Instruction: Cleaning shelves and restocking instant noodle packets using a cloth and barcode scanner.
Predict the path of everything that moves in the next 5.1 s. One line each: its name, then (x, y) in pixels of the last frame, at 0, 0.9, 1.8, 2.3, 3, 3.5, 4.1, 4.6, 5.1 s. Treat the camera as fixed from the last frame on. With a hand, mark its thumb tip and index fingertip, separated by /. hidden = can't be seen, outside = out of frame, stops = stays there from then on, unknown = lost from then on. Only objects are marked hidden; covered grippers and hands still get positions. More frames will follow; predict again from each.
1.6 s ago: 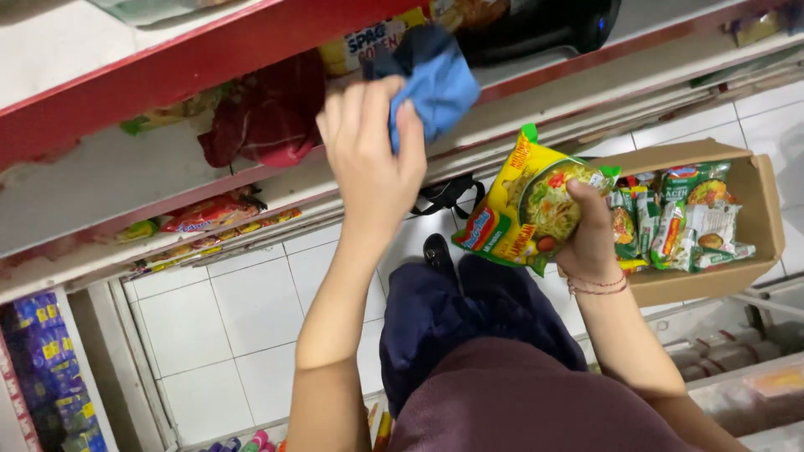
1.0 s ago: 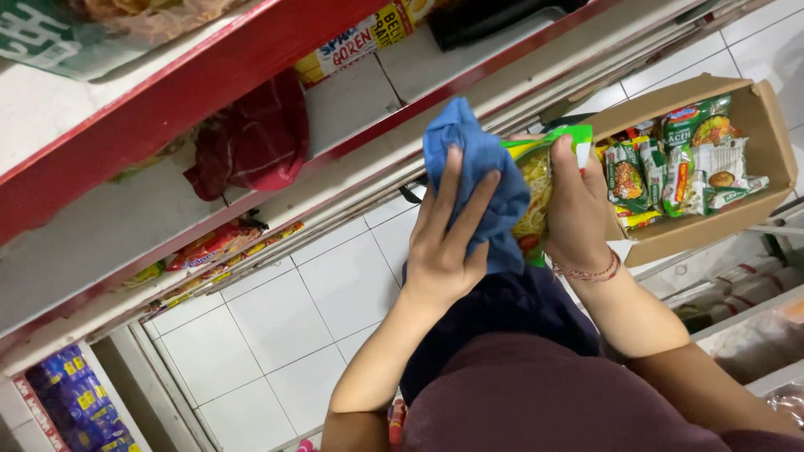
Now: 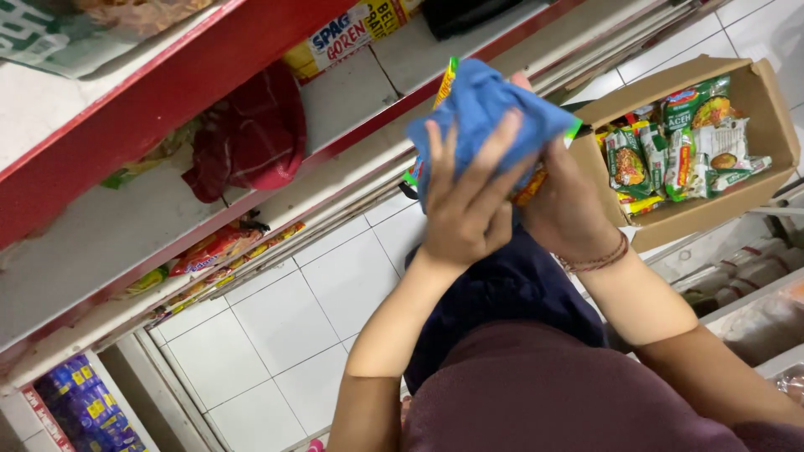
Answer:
yellow-green instant noodle packet: (525, 182) (483, 142) (419, 130) (522, 151) (605, 123) (576, 127) (527, 144) (490, 143) (508, 132)
blue cloth: (487, 132) (432, 159) (459, 173) (437, 230) (425, 174) (385, 69) (366, 91) stops
dark red checked cloth: (247, 138) (247, 138) (247, 138) (247, 138) (247, 138) (247, 138) (450, 178) (420, 177) (402, 227)
left hand: (503, 182)/(517, 140) (465, 218)/(427, 183) (490, 226)/(495, 185) (465, 273)/(455, 248) (442, 215)/(433, 175) (410, 98)/(356, 57) (474, 243)/(443, 191) (487, 222)/(483, 182) (460, 257)/(407, 214)
right hand: (559, 126)/(509, 96) (565, 109)/(506, 83) (516, 150)/(468, 138) (578, 168)/(529, 98) (696, 89)/(629, 58) (667, 112)/(605, 77) (519, 146)/(481, 124) (533, 139)/(469, 133) (610, 102)/(518, 74)

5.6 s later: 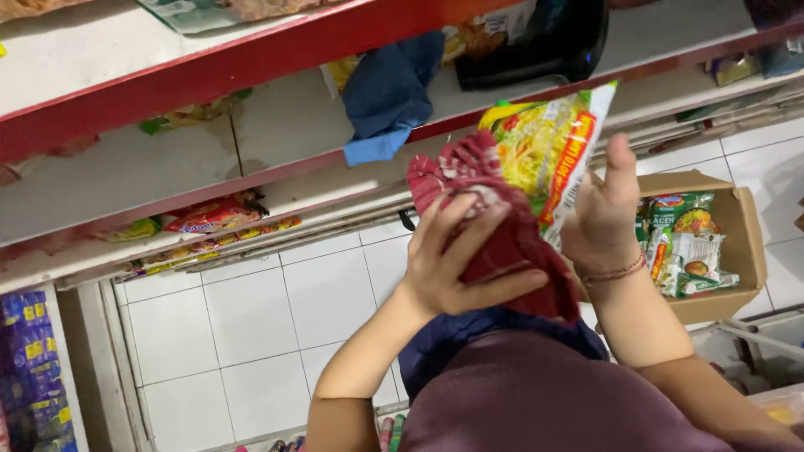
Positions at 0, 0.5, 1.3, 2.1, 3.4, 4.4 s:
yellow-green instant noodle packet: (548, 153) (579, 190) (550, 194) (644, 138) (742, 120) (749, 114)
dark red checked cloth: (492, 226) (526, 169) (246, 110) (247, 129) stops
black barcode scanner: (538, 50) (538, 50) (538, 50) (538, 50) (613, 240) (526, 27)
left hand: (516, 263)/(531, 271) (567, 229)/(579, 185) (285, 88)/(253, 65) (587, 130)/(577, 34) (619, 283)/(601, 237) (527, 64)/(509, 11)
right hand: (590, 140)/(522, 127) (605, 180)/(548, 154) (591, 177)/(516, 150) (690, 170)/(644, 118) (790, 151)/(755, 117) (788, 145)/(769, 99)

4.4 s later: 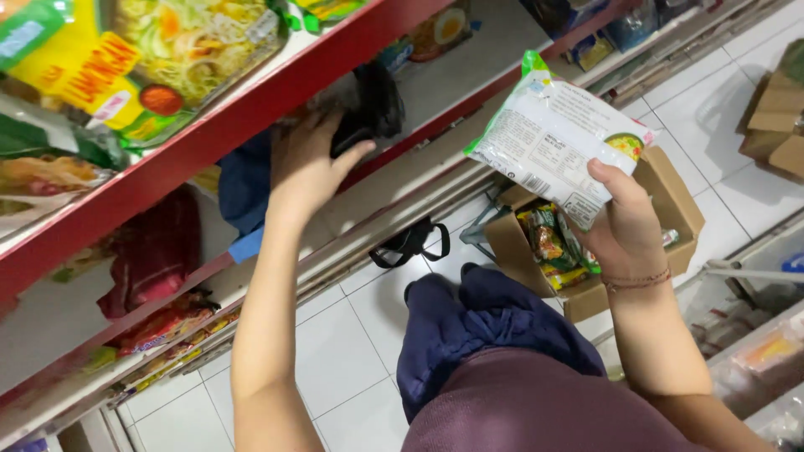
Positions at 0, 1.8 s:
yellow-green instant noodle packet: (559, 142) (157, 95)
black barcode scanner: (362, 110) (295, 182)
left hand: (368, 145)/(336, 106) (136, 151)/outside
right hand: (592, 166)/(574, 122) (275, 78)/outside

